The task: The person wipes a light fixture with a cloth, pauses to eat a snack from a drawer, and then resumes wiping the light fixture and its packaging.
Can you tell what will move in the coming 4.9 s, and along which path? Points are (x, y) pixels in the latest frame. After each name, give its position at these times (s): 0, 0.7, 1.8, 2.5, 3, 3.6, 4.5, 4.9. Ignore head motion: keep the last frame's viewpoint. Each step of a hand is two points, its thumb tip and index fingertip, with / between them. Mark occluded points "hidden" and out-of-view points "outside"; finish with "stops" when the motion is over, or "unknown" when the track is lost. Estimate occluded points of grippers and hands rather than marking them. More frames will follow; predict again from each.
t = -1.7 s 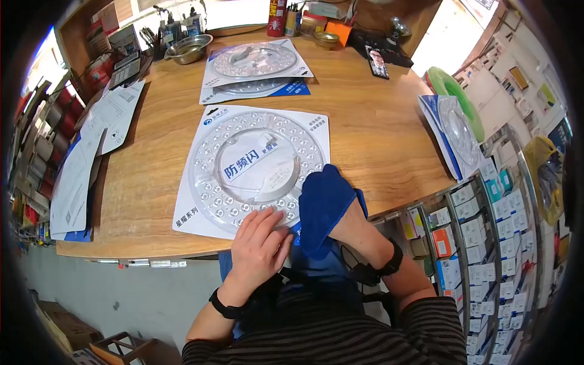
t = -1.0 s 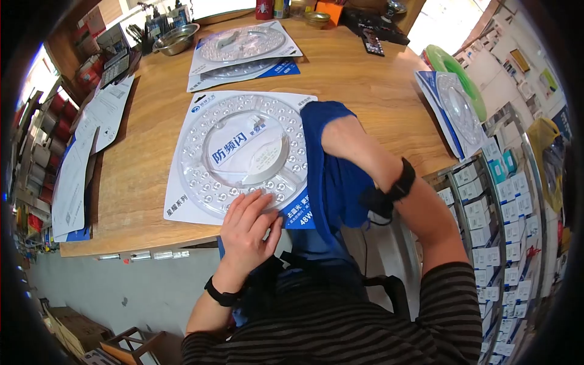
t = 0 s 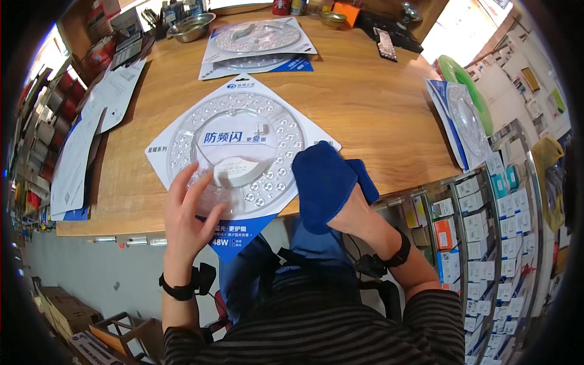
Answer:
blue cleaning cloth: (328, 182) (291, 159) (295, 163) (292, 171) (298, 172) (312, 175) (324, 175) (328, 182)
round LED light in white and blue blister pack: (237, 151) (223, 146) (223, 146) (231, 148) (256, 139) stops
left hand: (219, 203)/(210, 177) (234, 207)/(219, 166) (233, 207)/(220, 167) (230, 217)/(217, 175) (222, 233)/(225, 195) (285, 221)/(277, 177) (286, 222)/(278, 177) (271, 225)/(261, 185)
right hand: (303, 193)/(302, 175) (270, 126)/(266, 120) (285, 140)/(286, 137) (278, 153)/(272, 143) (292, 177)/(290, 170) (302, 191)/(299, 170) (317, 187)/(310, 160) (327, 199)/(320, 182)

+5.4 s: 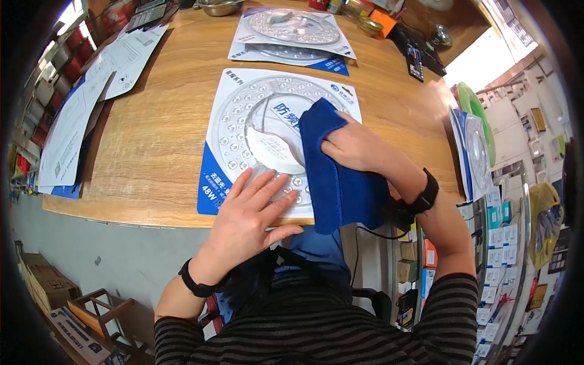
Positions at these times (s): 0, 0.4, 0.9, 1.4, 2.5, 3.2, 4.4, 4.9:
blue cleaning cloth: (338, 173) (348, 179) (349, 163) (273, 121) (339, 159) (426, 175) (363, 196) (361, 209)
round LED light in white and blue blister pack: (283, 134) (277, 135) (274, 134) (276, 134) (298, 138) (310, 144) stops
left hand: (296, 230)/(293, 195) (295, 228)/(291, 197) (293, 227)/(291, 197) (291, 222)/(294, 197) (290, 216)/(295, 198) stops
right hand: (325, 149)/(327, 147) (349, 134)/(341, 125) (321, 107)/(321, 101) (229, 155)/(214, 140) (317, 184)/(321, 166) (463, 160)/(449, 136) (340, 171)/(355, 157) (340, 180)/(344, 172)

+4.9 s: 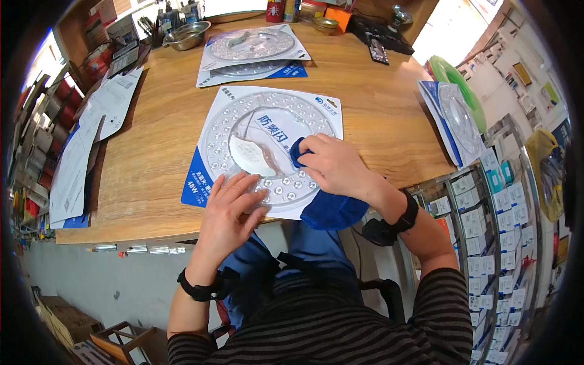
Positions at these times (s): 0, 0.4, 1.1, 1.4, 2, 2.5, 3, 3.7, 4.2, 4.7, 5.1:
blue cleaning cloth: (330, 193) (318, 161) (300, 169) (298, 178) (312, 185) (351, 184) (379, 213) (413, 181) (327, 142) (294, 138) (295, 169)
round LED light in white and blue blister pack: (268, 144) (258, 147) (246, 153) (255, 152) (270, 147) (275, 144) (344, 139) (289, 150) (266, 150) (266, 137) (270, 136)
left hand: (261, 212)/(265, 194) (248, 207)/(238, 183) (250, 209)/(238, 187) (250, 209)/(237, 185) (245, 210)/(233, 183) (245, 217)/(238, 192) (377, 234)/(377, 230) (293, 190)/(292, 165) (248, 193)/(224, 164) (255, 201)/(234, 166) (253, 203)/(234, 165)
right hand: (304, 170)/(306, 163) (283, 96)/(289, 92) (240, 131)/(236, 131) (239, 162)/(238, 160) (296, 182)/(285, 180) (379, 152)/(360, 142) (395, 162)/(377, 153) (434, 178)/(410, 151) (328, 156)/(336, 111) (307, 149)/(300, 132) (319, 166)/(304, 138)

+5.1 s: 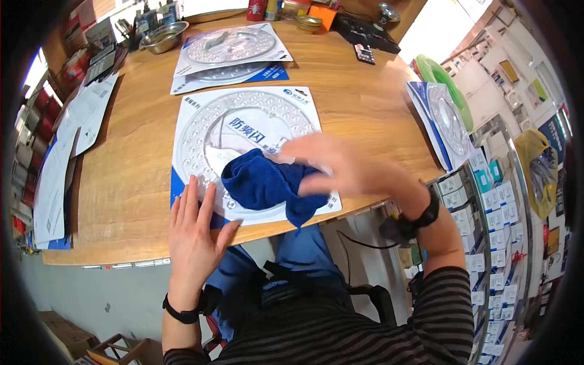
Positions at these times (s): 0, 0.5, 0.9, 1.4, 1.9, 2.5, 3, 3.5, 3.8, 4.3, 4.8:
wooden desk drawer: hidden hidden hidden hidden hidden (271, 240) (273, 257) (278, 253) stops
clear plastic snack bag: hidden hidden hidden hidden hidden hidden (202, 276) (222, 285) (228, 288) (244, 292) (250, 287)
left hand: (233, 224)/(209, 184) (231, 227)/(208, 188) (232, 222)/(209, 187) (226, 222)/(204, 186) (266, 271)/(273, 256) (257, 282)/(256, 266) (251, 318)/(253, 311) (222, 293)/(192, 267) (224, 298)/(197, 277) (239, 293)/(234, 276) (243, 291)/(238, 276)
right hand: (302, 184)/(285, 153) (371, 60)/(368, 51) (367, 61)/(365, 54) (366, 39)/(368, 29) (408, 129)/(408, 132) (327, 274)/(333, 267) (291, 288)/(289, 277) (236, 285)/(220, 255) (258, 286)/(251, 287) (264, 286)/(262, 278) (273, 291)/(268, 280)

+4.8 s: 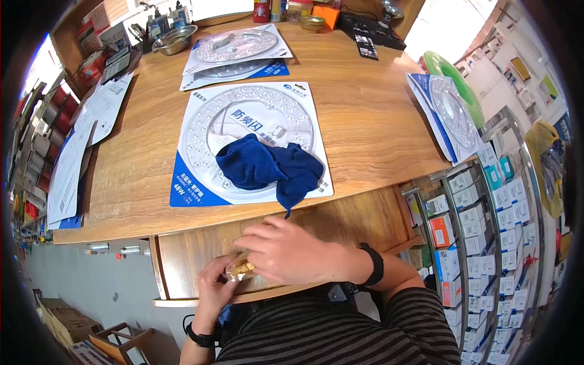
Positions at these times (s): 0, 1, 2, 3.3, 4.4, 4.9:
clear plastic snack bag: (240, 266) (255, 264) (240, 274) (247, 275) (194, 236) hidden
yellow snack stick: hidden hidden hidden hidden (287, 352) (305, 313)
left hand: (237, 274)/(233, 257) (244, 275)/(242, 257) (243, 272)/(230, 262) (250, 281)/(244, 259) (180, 234)/(183, 236) (233, 307)/(233, 305)
right hand: (259, 270)/(256, 260) outside (253, 274)/(246, 269) (272, 280)/(269, 270) (303, 347)/(308, 349) (332, 298)/(325, 284)

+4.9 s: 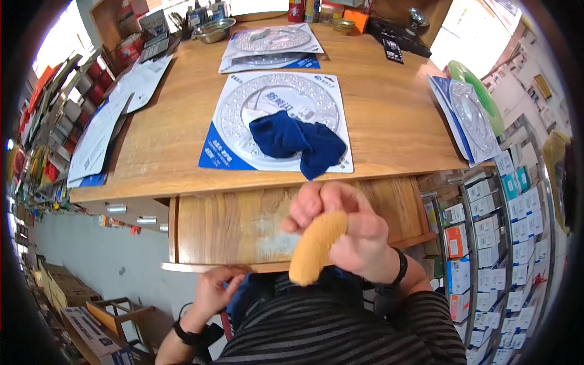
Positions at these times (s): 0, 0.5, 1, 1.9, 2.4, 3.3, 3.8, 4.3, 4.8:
blue cleaning cloth: (298, 141) (298, 141) (298, 141) (421, 293) (368, 259) (374, 243) (381, 218) (400, 185) (404, 114)
wooden desk drawer: (297, 226) (302, 227) (297, 211) (320, 199) (320, 199) (320, 199) (320, 199) hidden hidden
left hand: (241, 275)/(241, 274) (257, 279)/(255, 274) (254, 241)/(251, 236) (383, 273)/(403, 240) (372, 268)/(374, 262) (376, 220)/(382, 209) (354, 219)/(363, 204) (336, 202)/(352, 163) (114, 139)/(213, 151)
right hand: (345, 226)/(339, 220) (389, 317)/(361, 314) (293, 186)/(303, 173) (401, 291)/(400, 245) (463, 213)/(450, 207) (389, 227)/(368, 234) (402, 208)/(401, 201) (388, 153)/(362, 154) (318, 129)/(309, 135)

